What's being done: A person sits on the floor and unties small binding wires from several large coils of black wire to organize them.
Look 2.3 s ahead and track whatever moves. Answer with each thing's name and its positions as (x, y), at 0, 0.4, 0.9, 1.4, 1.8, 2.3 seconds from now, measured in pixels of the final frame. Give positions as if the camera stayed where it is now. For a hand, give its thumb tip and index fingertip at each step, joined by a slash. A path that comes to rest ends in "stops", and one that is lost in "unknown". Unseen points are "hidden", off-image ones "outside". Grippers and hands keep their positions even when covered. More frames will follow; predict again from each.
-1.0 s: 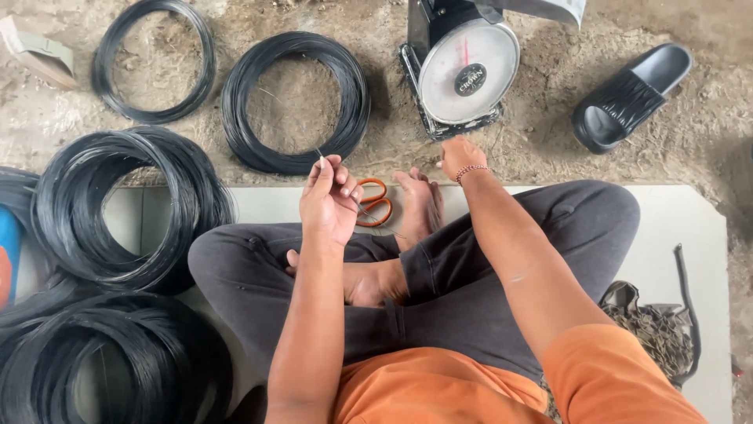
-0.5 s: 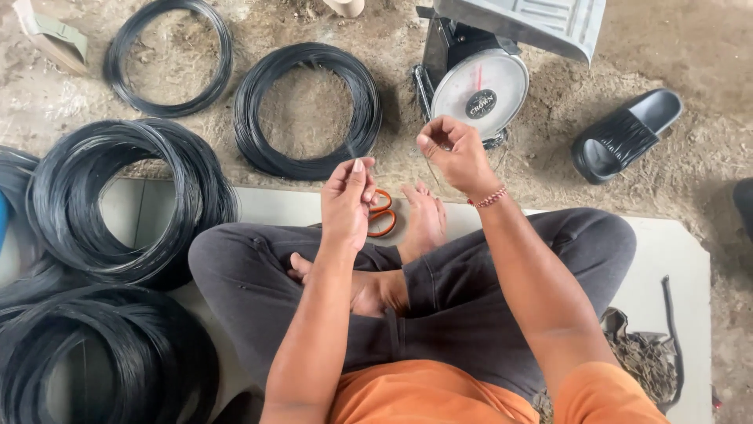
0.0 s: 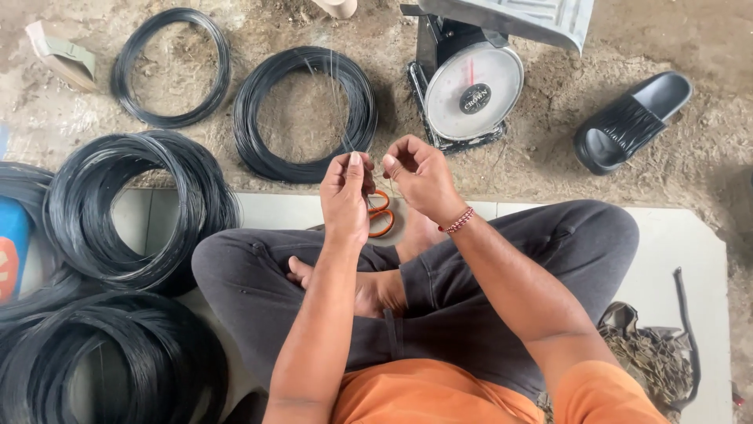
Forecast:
bunch of thin binding wires: (353, 151) (352, 160) (327, 164) (333, 164) (354, 173) (323, 167)
single thin binding wire: (380, 172) (362, 170) hidden hidden hidden hidden
left hand: (355, 156)/(367, 156) (351, 163)/(360, 163) (327, 163)/(339, 165) (337, 167)/(347, 168) (363, 172)/(370, 174) (326, 165)/(347, 165)
right hand: (383, 160)/(385, 161) (372, 177)/(364, 172) (489, 170)/(500, 171) (499, 170)/(503, 177) (472, 185)/(476, 192) (454, 154)/(458, 159)

